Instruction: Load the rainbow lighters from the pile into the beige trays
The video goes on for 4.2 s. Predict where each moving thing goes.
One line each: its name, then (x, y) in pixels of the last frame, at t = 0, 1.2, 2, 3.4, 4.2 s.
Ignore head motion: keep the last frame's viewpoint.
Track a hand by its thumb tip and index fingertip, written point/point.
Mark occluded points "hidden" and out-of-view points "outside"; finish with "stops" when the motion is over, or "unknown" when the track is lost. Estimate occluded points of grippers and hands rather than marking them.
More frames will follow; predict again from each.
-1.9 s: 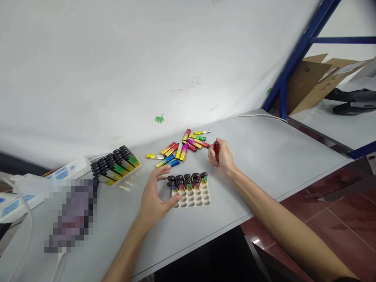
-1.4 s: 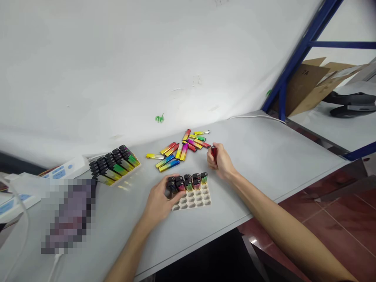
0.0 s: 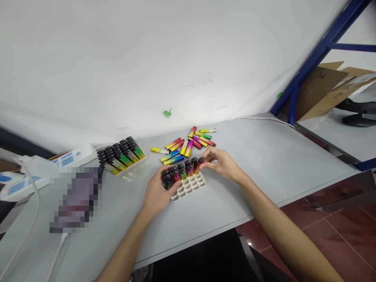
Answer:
beige lighter tray, partly filled: (186, 183) (184, 183) (186, 183) (175, 187) (175, 187)
silver and yellow lighter: (208, 131) (225, 129) (212, 149) (206, 152) (215, 148)
left hand: (179, 180)/(172, 167) (180, 178)/(174, 164) (181, 177)/(173, 164) (206, 157)/(199, 157) (180, 158)/(173, 154)
right hand: (199, 166)/(203, 160) (226, 123)/(230, 127) (212, 143)/(206, 146) (209, 152)/(199, 150) (220, 139)/(207, 148)

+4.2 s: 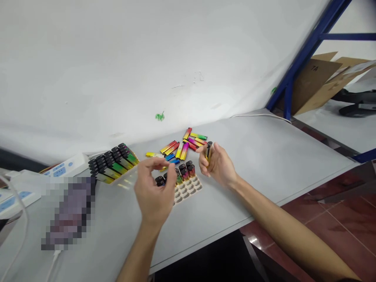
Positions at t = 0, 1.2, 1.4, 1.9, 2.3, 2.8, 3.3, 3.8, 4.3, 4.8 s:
beige lighter tray, partly filled: (184, 188) (182, 188) (182, 189) (181, 190) (171, 203) (179, 192) (174, 193) (176, 192) (179, 192) (180, 193)
silver and yellow lighter: (209, 151) (213, 155) (213, 156) (201, 181) (165, 192) (164, 189) stops
red and yellow lighter: (187, 134) (187, 134) (187, 134) (187, 134) (187, 134) (187, 134) (187, 133) (192, 138) (194, 165) (197, 174)
left hand: (172, 165)/(164, 162) (171, 193)/(160, 174) (171, 193)/(161, 174) (161, 196)/(165, 174) (166, 198)/(165, 175) (169, 193)/(165, 175) (167, 192)/(167, 177) (168, 190)/(167, 183) (168, 189)/(164, 188) (169, 189)/(164, 188)
right hand: (212, 142)/(200, 152) (210, 147)/(212, 159) (212, 142)/(206, 155) (199, 185)/(201, 176) (166, 198)/(164, 192) (169, 157)/(168, 154) (186, 131)/(191, 130) (188, 139)/(193, 132) (193, 166)/(193, 160) (197, 178)/(192, 172)

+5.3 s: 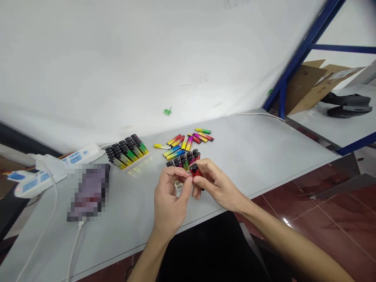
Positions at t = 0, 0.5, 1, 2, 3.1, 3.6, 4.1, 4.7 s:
beige lighter tray, partly filled: (182, 174) (182, 174) (182, 174) (189, 174) (182, 181) (188, 174) stops
red and yellow lighter: (196, 172) (196, 181) (210, 171) (222, 155) (181, 171) stops
red and yellow lighter: (207, 136) (207, 136) (207, 136) (207, 136) (207, 136) (207, 138) (222, 136) (214, 146)
left hand: (188, 178)/(182, 175) (194, 182)/(187, 180) (182, 179)/(176, 171) (180, 174)/(172, 166) stops
right hand: (195, 179)/(194, 171) (195, 190)/(193, 179) (213, 165)/(203, 174) (223, 145)/(217, 160) (182, 172)/(180, 168) (211, 142)/(215, 139) (221, 133)/(222, 133) (214, 136)/(208, 139)

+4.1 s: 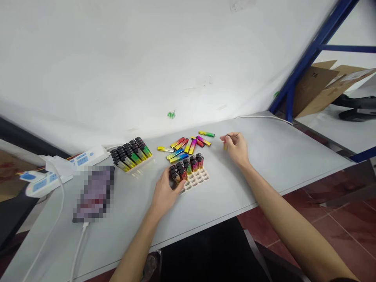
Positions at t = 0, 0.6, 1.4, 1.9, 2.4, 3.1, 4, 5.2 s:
beige lighter tray, partly filled: (192, 177) (194, 176) (193, 175) (193, 176) (192, 177) (188, 184) (191, 176) (192, 175)
red and yellow lighter: (227, 139) (218, 150) (224, 150) (223, 151) (215, 160) (189, 170) stops
magenta and yellow lighter: (204, 141) (204, 141) (204, 141) (204, 141) (204, 141) (204, 141) (216, 144) (211, 142)
right hand: (225, 137)/(227, 137) (218, 140)/(212, 143) (222, 142)/(225, 154) (221, 142)/(224, 155) (212, 155)/(215, 157) (192, 170)/(190, 166) (214, 137)/(213, 138) (207, 143)/(207, 137)

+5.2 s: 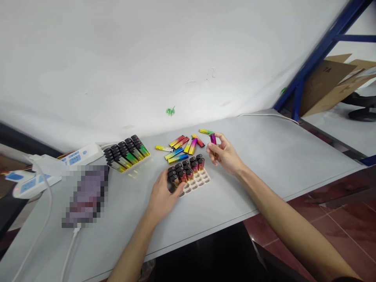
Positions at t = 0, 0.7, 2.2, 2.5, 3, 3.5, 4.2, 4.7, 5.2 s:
magenta and yellow lighter: (213, 142) (221, 147) (204, 167) (197, 170) stops
green and yellow lighter: (206, 132) (206, 132) (206, 132) (206, 132) (206, 132) (215, 131) (212, 139) (214, 138) (218, 141)
right hand: (209, 143)/(209, 136) (221, 133)/(218, 150) (206, 167)/(206, 160) (194, 178)/(196, 172) (205, 157)/(205, 159) (218, 130)/(221, 130) (207, 140)/(210, 137) (209, 139)/(212, 137) (220, 130)/(215, 140)

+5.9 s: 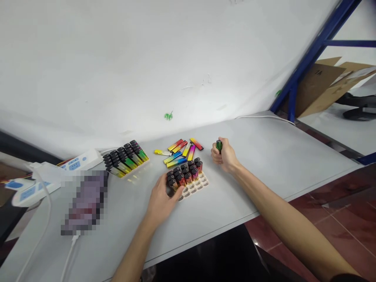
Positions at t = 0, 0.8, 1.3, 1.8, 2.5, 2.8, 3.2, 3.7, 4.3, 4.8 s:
green and yellow lighter: (219, 146) (214, 168) (203, 170) stops
red and yellow lighter: (197, 144) (197, 144) (197, 144) (197, 144) (219, 141) (211, 142) (207, 144) (215, 149) (217, 148) (215, 157)
left hand: (180, 185)/(174, 175) (181, 185)/(175, 176) (181, 185)/(175, 175) (180, 185)/(174, 175) (180, 185)/(175, 174) (180, 185)/(174, 175) (180, 185)/(174, 174) (180, 185)/(174, 174) (180, 185)/(174, 175) (180, 189)/(167, 170)
right hand: (217, 136)/(221, 151) (207, 170)/(212, 165) (196, 173)/(209, 169) (199, 166)/(207, 170) (215, 133)/(217, 135) (210, 139)/(204, 139) (204, 145)/(200, 140) (214, 136)/(213, 151) (215, 138)/(218, 152) (214, 154)/(214, 158)

